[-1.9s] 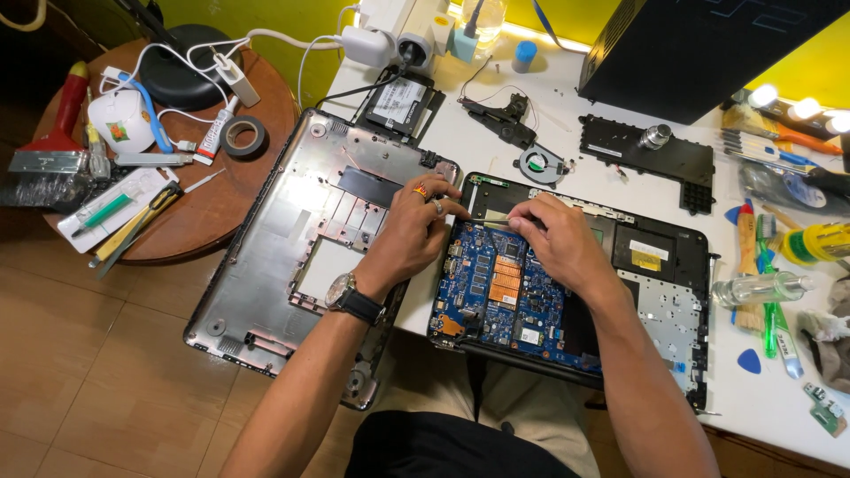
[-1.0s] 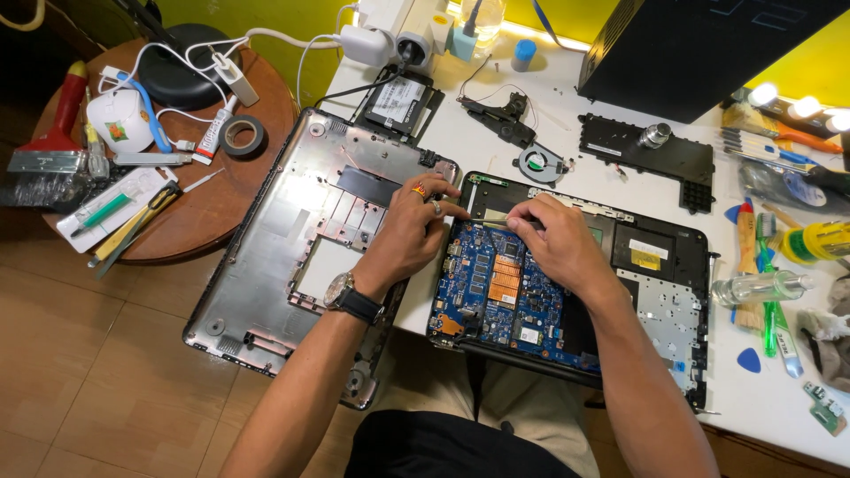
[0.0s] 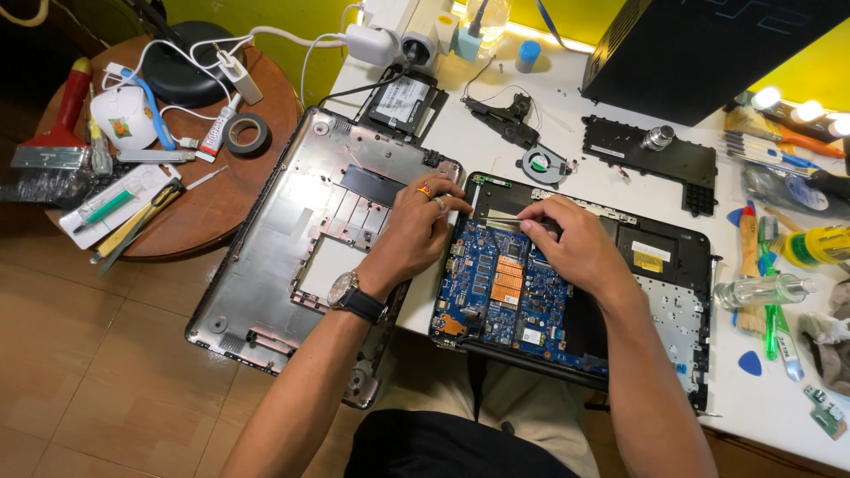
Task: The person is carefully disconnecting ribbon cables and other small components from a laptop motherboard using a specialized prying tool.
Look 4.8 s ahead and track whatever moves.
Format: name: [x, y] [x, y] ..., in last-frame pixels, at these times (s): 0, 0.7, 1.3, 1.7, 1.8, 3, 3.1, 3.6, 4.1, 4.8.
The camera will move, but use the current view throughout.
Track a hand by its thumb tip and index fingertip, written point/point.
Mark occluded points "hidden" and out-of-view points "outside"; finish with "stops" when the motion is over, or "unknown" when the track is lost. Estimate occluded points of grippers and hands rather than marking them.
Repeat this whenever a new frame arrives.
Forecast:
metal tweezers: [507, 220] [502, 227] [503, 224] [525, 217] [528, 208] [514, 203] [527, 189] [597, 174] [578, 264] [549, 304]
left hand: [440, 218]/[469, 216] [436, 218]/[471, 220] [438, 221]/[470, 220] [438, 222]/[471, 223] [439, 223]/[472, 224] [453, 207]/[457, 190] [454, 199]/[453, 205] [477, 234]/[469, 210] [478, 234]/[471, 215] [467, 288]/[478, 262]
right hand: [524, 222]/[523, 218] [518, 228]/[516, 225] [516, 224]/[515, 222] [538, 220]/[536, 215] [545, 211]/[542, 207] [529, 220]/[530, 202] [541, 214]/[533, 202] [575, 194]/[584, 163] [576, 272]/[566, 287] [537, 313]/[533, 296]

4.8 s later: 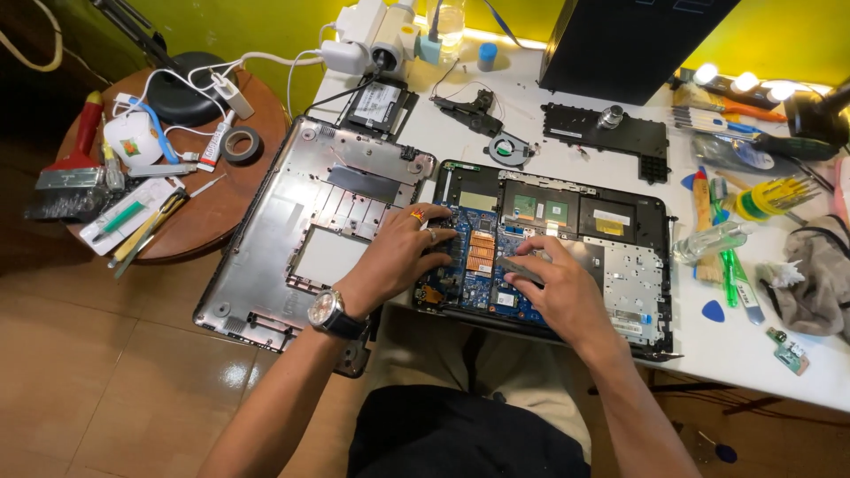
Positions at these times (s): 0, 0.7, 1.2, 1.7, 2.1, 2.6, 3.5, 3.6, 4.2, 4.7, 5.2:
metal tweezers: [521, 270] [590, 244] [588, 246] [553, 274] [457, 318] [461, 295] [458, 277] [456, 272] [460, 286] [452, 296] [453, 304]
left hand: [445, 260]/[454, 237] [449, 296]/[449, 285] [438, 330]/[447, 320] [433, 324]/[452, 321] [431, 318]/[454, 314] [428, 318]/[430, 310] [426, 316]/[430, 312] [425, 315]/[429, 313] [428, 314]/[440, 312] [424, 303]/[432, 304] [425, 301]/[434, 300]
right hand: [511, 278]/[506, 264] [587, 249]/[585, 236] [588, 257]/[580, 246] [538, 303]/[541, 282] [450, 330]/[446, 303] [465, 305]/[455, 296] [451, 289]/[448, 270] [448, 284]/[448, 267] [466, 296]/[457, 292] [455, 303]/[454, 301] [455, 311]/[457, 306]

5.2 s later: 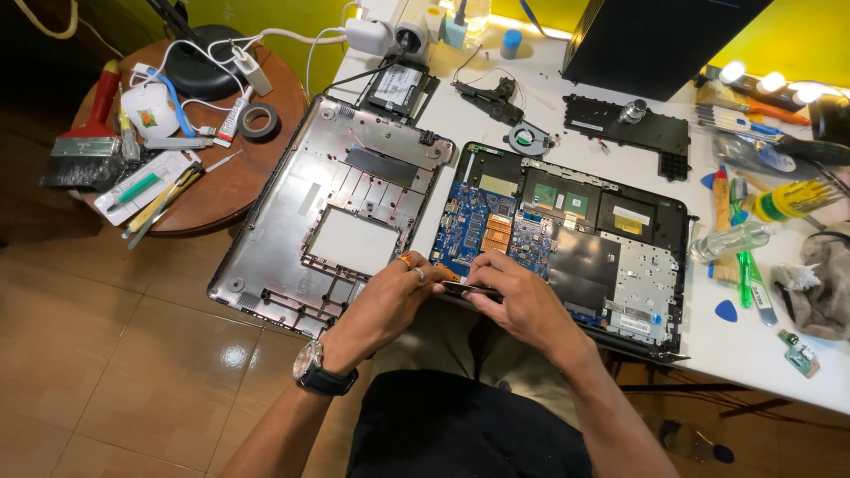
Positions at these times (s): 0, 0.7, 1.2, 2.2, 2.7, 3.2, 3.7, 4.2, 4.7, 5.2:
metal tweezers: [467, 288] [548, 254] [573, 257] [639, 235] [677, 281] hidden hidden hidden hidden hidden
silver precision screwdriver: hidden hidden hidden hidden hidden hidden hidden hidden [681, 266] [729, 220]
open laptop with blue motherboard: [560, 247] [574, 252] [574, 252] [574, 252] [574, 252] [574, 252] [585, 261] [570, 251] [555, 241] [537, 241]
left hand: [440, 283]/[448, 284] [450, 297]/[458, 292] [457, 248]/[466, 213] [475, 249]/[483, 207] [625, 295]/[634, 275] [664, 245]/[672, 238] [695, 222]/[688, 219] [673, 213]/[667, 218] [669, 206]/[670, 207] [495, 147]/[496, 146]
right hand: [469, 296]/[471, 291] [535, 255]/[527, 249] [553, 264]/[565, 257] [631, 251]/[645, 234] [664, 280]/[670, 283] [693, 266]/[705, 266] [690, 281]/[688, 279] [683, 274]/[675, 267] [666, 260]/[676, 249] [715, 231]/[728, 215]

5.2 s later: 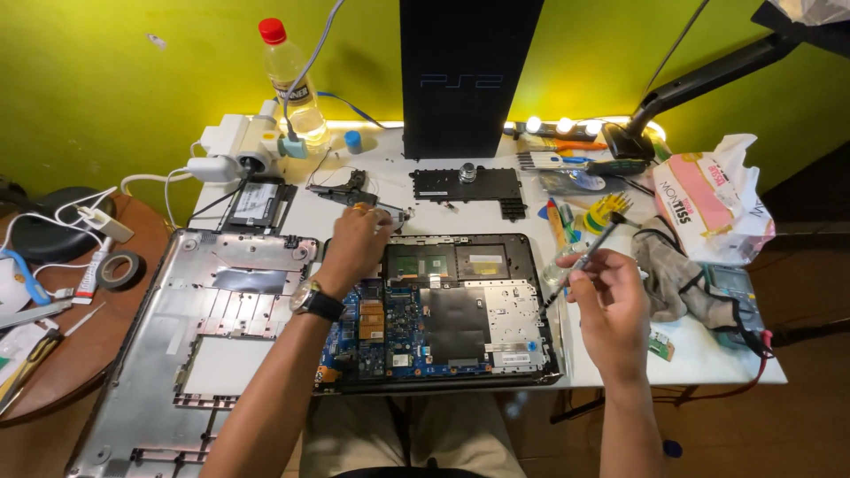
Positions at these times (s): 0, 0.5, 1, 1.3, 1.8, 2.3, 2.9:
silver precision screwdriver: [582, 262] [547, 249] [585, 250] [602, 253] [613, 257] [585, 185] [576, 183]
open laptop with blue motherboard: [436, 313] [450, 311] stops
right hand: [573, 274]/[581, 257] [547, 253]/[614, 218] [572, 256]/[653, 229] [590, 252]/[679, 238] [600, 260]/[685, 253] [577, 186]/[608, 180] [567, 186]/[588, 176]

